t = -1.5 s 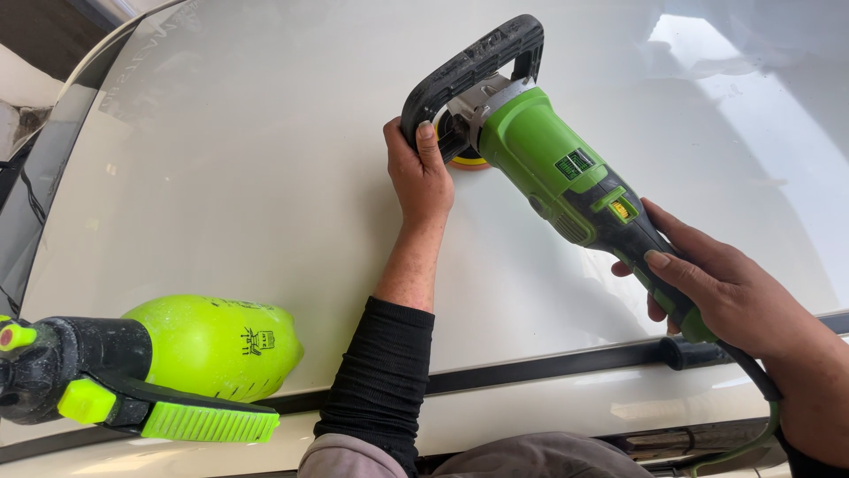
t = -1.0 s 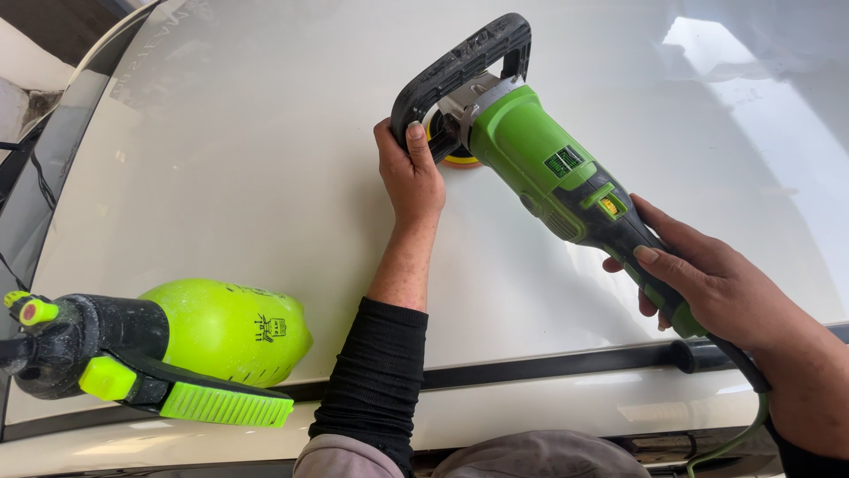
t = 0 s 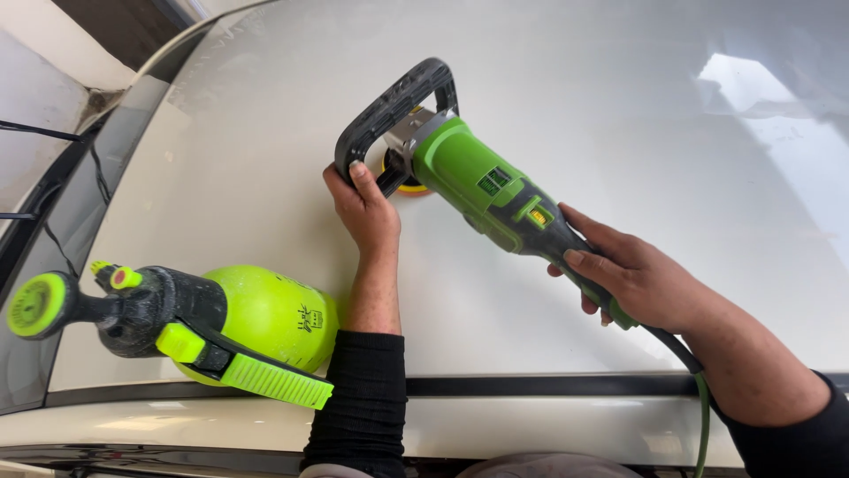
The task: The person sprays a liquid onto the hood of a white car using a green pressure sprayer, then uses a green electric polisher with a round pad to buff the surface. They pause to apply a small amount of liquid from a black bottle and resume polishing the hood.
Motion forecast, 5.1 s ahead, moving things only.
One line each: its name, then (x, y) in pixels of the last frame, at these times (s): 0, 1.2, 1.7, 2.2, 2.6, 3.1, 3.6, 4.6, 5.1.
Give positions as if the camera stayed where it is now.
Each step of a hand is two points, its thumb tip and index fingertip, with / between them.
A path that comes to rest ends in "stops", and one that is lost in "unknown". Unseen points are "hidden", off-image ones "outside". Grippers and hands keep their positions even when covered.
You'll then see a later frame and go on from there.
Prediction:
green electric polisher: (478, 182) (629, 190) (547, 239) (577, 337) (655, 381) (826, 409) (840, 236) (774, 223) (796, 246)
left hand: (355, 169)/(351, 162) (514, 135)/(502, 133) (422, 214)/(422, 206) (466, 330)/(446, 305) (541, 386)/(516, 329) (589, 360)/(569, 304) (601, 357)/(590, 314) (590, 355)/(578, 321) (591, 359)/(583, 334)
right hand: (577, 256)/(557, 209) (727, 283)/(713, 228) (662, 328)/(641, 267) outside/(646, 379) (740, 361)/(603, 341) (824, 477)/(804, 338) (813, 290)/outside (745, 270)/(824, 173) (811, 288)/(835, 259)

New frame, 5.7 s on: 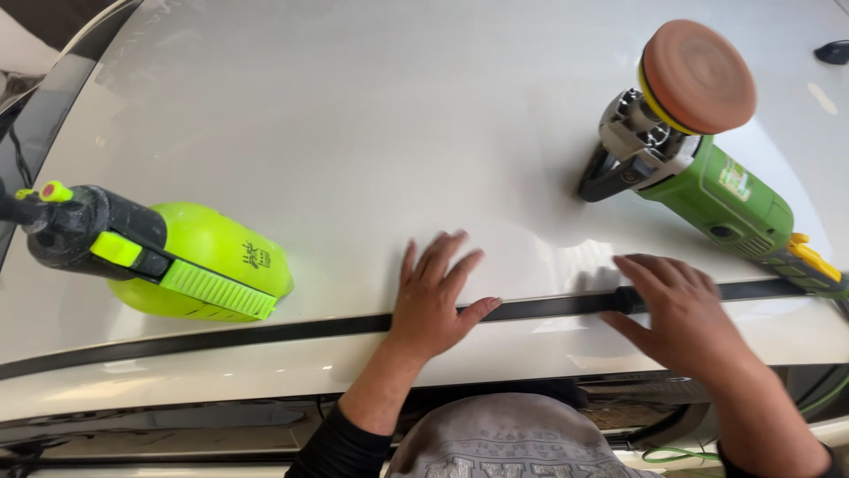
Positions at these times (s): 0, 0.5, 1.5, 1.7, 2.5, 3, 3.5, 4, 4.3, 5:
small black squeeze bottle: (629, 300) (651, 271) (471, 142) (474, 154) (472, 161) (480, 156) (487, 83) (484, 85) (490, 84) (617, 260)
left hand: (497, 299)/(473, 250) (495, 267)/(450, 211) (498, 347)/(508, 262) (498, 347)/(508, 263) (497, 344)/(507, 268) (498, 343)/(508, 268) (493, 333)/(500, 263) (494, 334)/(500, 264) (497, 334)/(503, 265) (494, 284)/(487, 282)
right hand: (604, 316)/(616, 258) (648, 271)/(656, 253) (453, 154)/(471, 146) (455, 167)/(473, 156) (455, 175)/(472, 163) (465, 162)/(482, 154) (472, 84)/(487, 82) (464, 86)/(487, 80) (470, 87)/(495, 77) (633, 279)/(605, 241)

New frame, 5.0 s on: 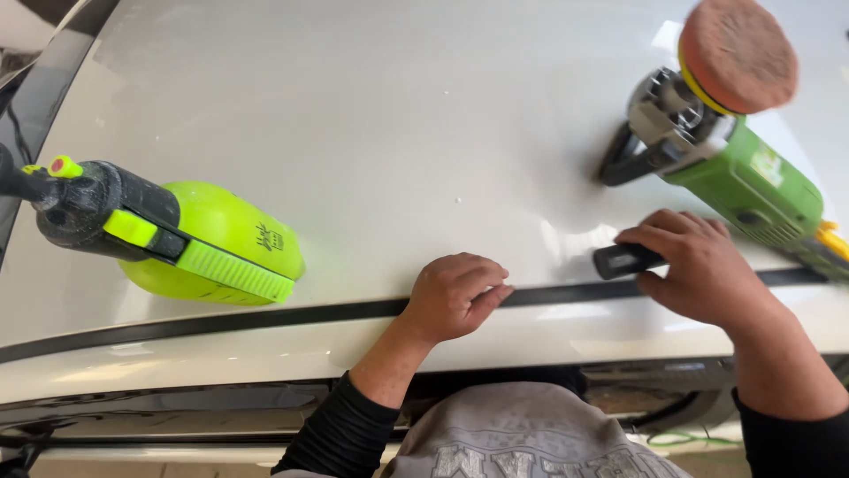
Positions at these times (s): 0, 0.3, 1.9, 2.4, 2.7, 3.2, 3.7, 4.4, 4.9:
lime green pressure sprayer: (179, 232) (179, 232) outside outside outside outside (834, 19) (804, 62) (804, 62)
small black squeeze bottle: (631, 259) (685, 263) hidden (729, 282) stops
left hand: (507, 287)/(500, 285) (515, 318)/(508, 308) (602, 394)/(597, 366) (650, 367)/(654, 335) (640, 354)/(641, 324) (758, 333)/(776, 279) (765, 285)/(785, 231) (749, 279)/(764, 227) (628, 290)/(622, 252)
right hand: (650, 279)/(621, 240) (700, 289)/(687, 246) outside outside outside outside outside (798, 152)/outside (717, 216)/(770, 131)

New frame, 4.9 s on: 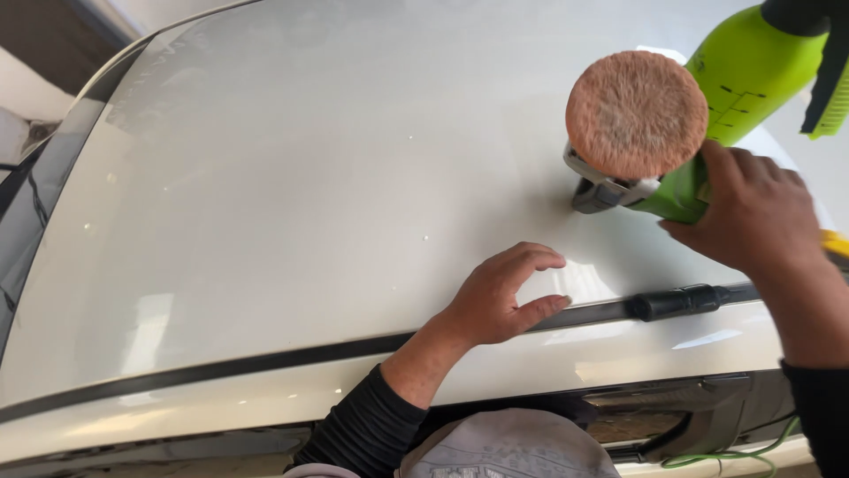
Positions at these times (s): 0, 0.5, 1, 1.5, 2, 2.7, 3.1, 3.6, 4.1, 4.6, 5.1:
green electric polisher: (674, 189) (781, 363) (588, 273) (458, 154) (509, 290) (504, 298) (488, 301) (477, 309) (353, 316) (503, 316) (588, 321)
left hand: (564, 302)/(560, 265) (565, 322)/(541, 240) (489, 192)/(481, 179) (337, 91)/(362, 110) (395, 268)/(403, 250) (361, 272)/(372, 265) (357, 268)/(372, 265) (343, 284)/(356, 273) (203, 333)/(230, 308) (370, 286)/(380, 272) (472, 263)/(469, 254)
right hand: (669, 224)/(708, 141) (762, 425)/(768, 258) (677, 250)/(566, 245) (522, 166)/(477, 167) (607, 354)/(561, 296) (644, 367)/(593, 384) (631, 413)/(558, 411) (589, 438)/(575, 388) (464, 412)/(454, 336) (623, 456)/(609, 371) (709, 475)/(691, 378)

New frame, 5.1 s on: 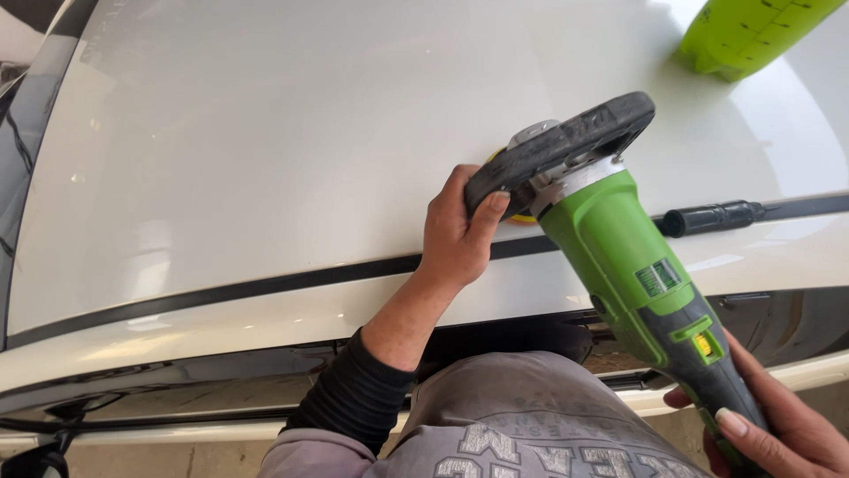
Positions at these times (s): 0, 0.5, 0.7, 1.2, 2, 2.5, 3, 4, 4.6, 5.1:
green electric polisher: (621, 259) (507, 267) (458, 258) (442, 259) (570, 192) (391, 187) (504, 158) (405, 100) (452, 65) (564, 54)
left hand: (503, 196)/(495, 190) (365, 252)/(371, 235) (312, 259)/(323, 242) (295, 267)/(309, 249) (449, 137)/(446, 144) (253, 177)/(273, 172) (378, 111)/(383, 121) (272, 65)/(288, 74) (322, 12)/(338, 35) outside/(447, 1)
right hand: (724, 412)/(710, 322) (624, 393)/(606, 313) (573, 374)/(553, 294) (557, 379)/(540, 294) (662, 319)/(652, 249) (499, 301)/(480, 219) (598, 284)/(591, 201) (498, 210)/(486, 131) (530, 169)/(533, 101) (646, 183)/(650, 104)

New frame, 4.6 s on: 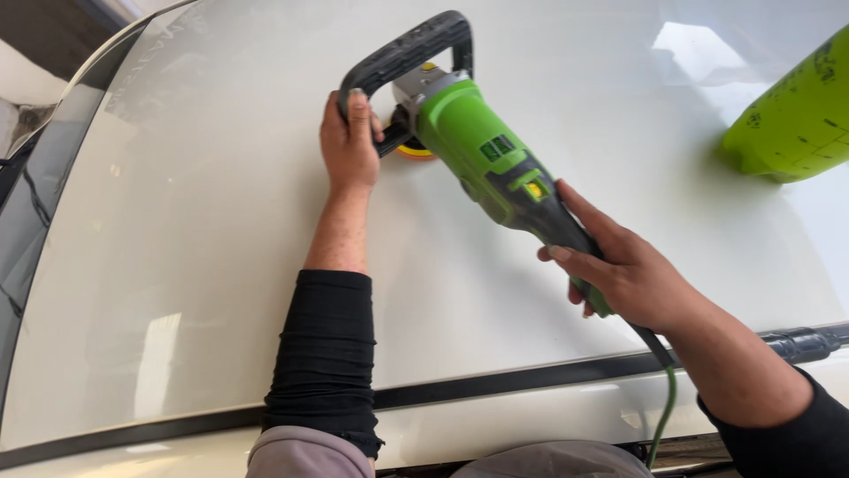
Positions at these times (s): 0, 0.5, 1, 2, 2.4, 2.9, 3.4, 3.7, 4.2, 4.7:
green electric polisher: (478, 146) (588, 142) (484, 144) (478, 162) (599, 161) (565, 178) (410, 177) (400, 202) (530, 185) (624, 217)
left hand: (355, 95)/(367, 112) (474, 68)/(473, 87) (362, 95)/(370, 105) (353, 120)/(366, 134) (484, 85)/(482, 104) (450, 114)/(453, 127) (284, 149)/(306, 163) (267, 179)/(293, 190) (415, 138)/(421, 147) (517, 144)/(510, 158)
right hand: (556, 252)/(557, 183) (676, 270)/(676, 190) (573, 255)/(565, 177) (566, 270)/(558, 198) (683, 287)/(684, 206) (647, 305)/(646, 222) (497, 278)/(489, 210) (496, 302)/(479, 233) (620, 308)/(613, 227) (712, 361)/(714, 273)

